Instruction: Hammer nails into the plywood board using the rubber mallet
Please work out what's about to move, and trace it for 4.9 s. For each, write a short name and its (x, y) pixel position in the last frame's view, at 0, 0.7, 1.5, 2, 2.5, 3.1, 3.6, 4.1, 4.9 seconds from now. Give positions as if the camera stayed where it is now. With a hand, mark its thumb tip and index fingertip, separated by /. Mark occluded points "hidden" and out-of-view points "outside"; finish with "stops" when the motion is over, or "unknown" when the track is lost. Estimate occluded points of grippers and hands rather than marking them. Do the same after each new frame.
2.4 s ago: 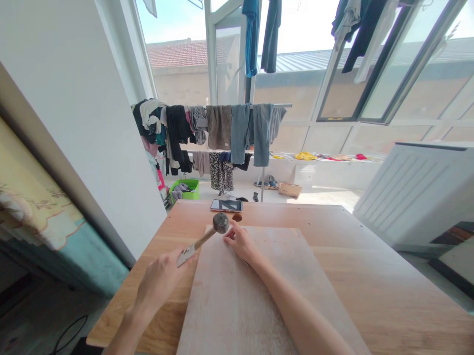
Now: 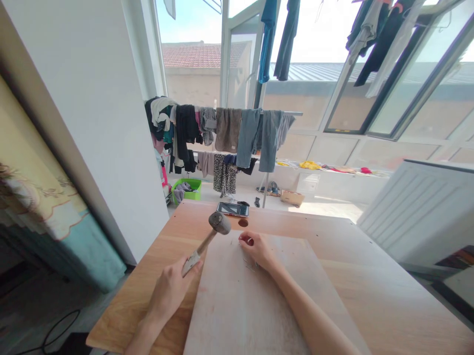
rubber mallet: (207, 241) (210, 242) (224, 245) (204, 233) (205, 234) (204, 233) (205, 233) (205, 234) (208, 237)
small metal nail: hidden hidden hidden hidden (245, 257) (250, 239) (248, 242) stops
left hand: (198, 262)/(194, 269) (200, 263)/(195, 272) (213, 264)/(207, 269) (200, 255)/(197, 264) (199, 256)/(197, 263) (199, 256)/(195, 264) (200, 256)/(197, 263) (200, 256)/(197, 264) (202, 258)/(198, 268)
right hand: (242, 240)/(239, 242) (241, 244)/(237, 235) (243, 246)/(238, 229) (242, 244)/(239, 225) (250, 266)/(244, 258) (252, 244)/(248, 237) (253, 247)/(246, 236) (250, 246)/(244, 233) (249, 245)/(245, 227)

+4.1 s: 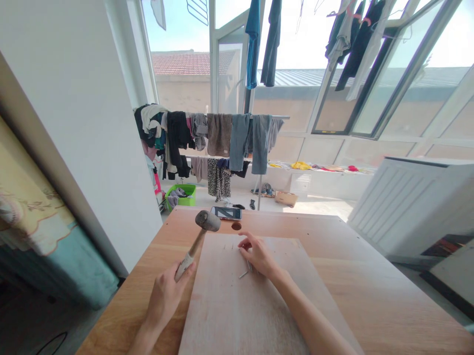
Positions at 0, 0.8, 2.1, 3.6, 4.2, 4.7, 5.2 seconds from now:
rubber mallet: (198, 241) (201, 244) (223, 249) (198, 242) (198, 244) (200, 245) (218, 246)
small metal nail: hidden hidden hidden (252, 241) (247, 244) (246, 247) (246, 249)
left hand: (193, 264)/(191, 272) (195, 266)/(191, 276) (211, 268)/(206, 274) (192, 263)/(189, 276) (192, 264)/(189, 275) (194, 265)/(192, 275) (210, 266)/(206, 276)
right hand: (244, 250)/(237, 238) (242, 249)/(238, 232) (243, 250)/(239, 235) (254, 247)/(251, 242) (250, 248)/(245, 244) (249, 251)/(243, 238) (248, 248)/(246, 235)

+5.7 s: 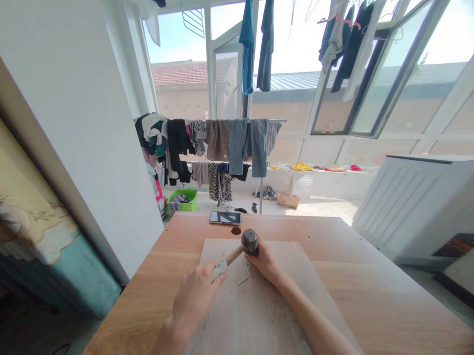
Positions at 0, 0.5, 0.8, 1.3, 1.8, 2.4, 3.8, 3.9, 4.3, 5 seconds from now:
rubber mallet: (234, 255) (218, 246) (200, 245) (200, 245) (204, 247) (206, 249) (206, 244) (201, 241) (200, 241) (205, 244)
small metal nail: hidden hidden hidden (251, 268) (257, 249) (255, 253) stops
small metal nail: hidden hidden hidden hidden (255, 268) (255, 268) (255, 268) (255, 268) (254, 269) (264, 251)
left hand: (223, 274)/(216, 280) (210, 266)/(206, 270) (195, 265)/(194, 271) (194, 264)/(193, 271) (196, 267)/(195, 274) (197, 270)/(195, 277) (201, 264)/(200, 269) (197, 263)/(196, 269) (197, 263)/(196, 270) (199, 266)/(199, 272)
right hand: (250, 254)/(246, 235) (248, 254)/(246, 236) (250, 261)/(250, 250) (259, 272)/(252, 260) (260, 251)/(257, 251) (258, 254)/(254, 252) (259, 256)/(260, 247) (258, 262)/(259, 253) (261, 274)/(253, 265) (269, 253)/(263, 252)

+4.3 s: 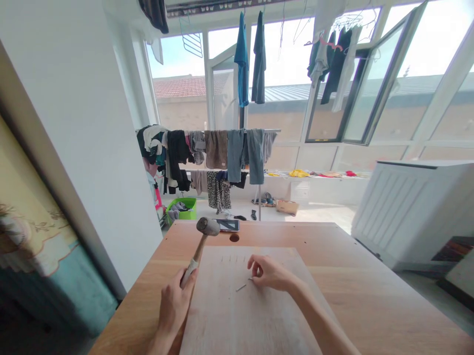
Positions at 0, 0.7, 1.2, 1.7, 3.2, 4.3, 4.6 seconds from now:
rubber mallet: (199, 248) (204, 251) (206, 252) (235, 256) (203, 253) stops
small metal nail: (252, 275) (261, 257) stops
small metal nail: (250, 279) (250, 279) (250, 279) (250, 279) (263, 283) (266, 282) (267, 285)
left hand: (196, 270)/(195, 277) (198, 273)/(198, 280) (200, 274)/(199, 280) (226, 274)/(223, 281) (198, 272)/(197, 278) stops
right hand: (259, 280)/(251, 271) (266, 259)/(261, 258) (267, 261)/(261, 260) (264, 261)/(258, 250) (274, 281)/(267, 282) (277, 284)/(268, 281) (278, 294)/(265, 285)

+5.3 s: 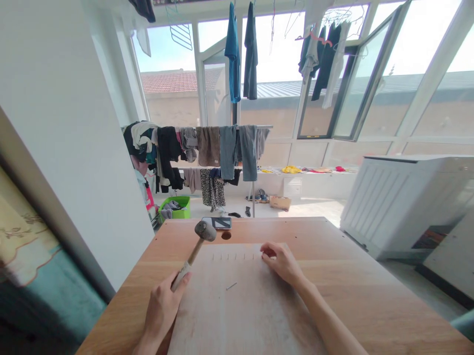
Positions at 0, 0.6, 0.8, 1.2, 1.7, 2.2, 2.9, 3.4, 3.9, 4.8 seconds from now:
rubber mallet: (194, 253) (195, 254) (198, 256) (243, 256) (246, 259) (246, 258) (196, 255) (196, 254) (197, 256) (225, 252)
small metal nail: (231, 286) (231, 286) (231, 286) (231, 286) hidden hidden (227, 287) (276, 249) (274, 255) (276, 260)
left hand: (188, 274)/(187, 282) (188, 274)/(187, 280) (192, 276)/(191, 280) (233, 272)/(229, 278) (237, 273)/(232, 276) (236, 273)/(231, 277) (188, 275)/(189, 282) (187, 275)/(187, 285) (190, 276)/(188, 285) (217, 271)/(215, 282)
right hand: (265, 255)/(262, 255) (264, 257)/(261, 255) (264, 257)/(261, 252) (264, 256)/(263, 253) (266, 258)/(262, 241) (265, 258)/(261, 237) (237, 297)/(227, 294) (275, 248)/(270, 241) (275, 256)/(267, 251) (276, 260)/(270, 243)

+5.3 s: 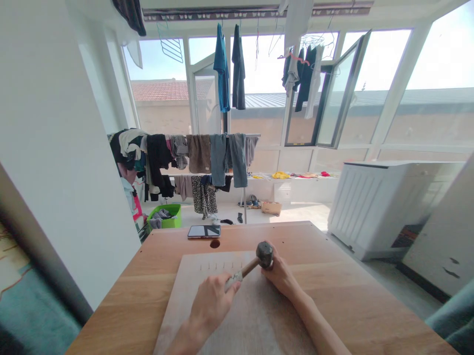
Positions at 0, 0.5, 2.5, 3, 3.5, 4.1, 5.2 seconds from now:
rubber mallet: (250, 267) (250, 270) (262, 287) stops
plywood board: (236, 306) (236, 306) hidden hidden (250, 291) (247, 286) (247, 286)
small metal nail: (262, 270) (262, 271) (313, 253) (313, 253) (313, 253) (313, 253) hidden

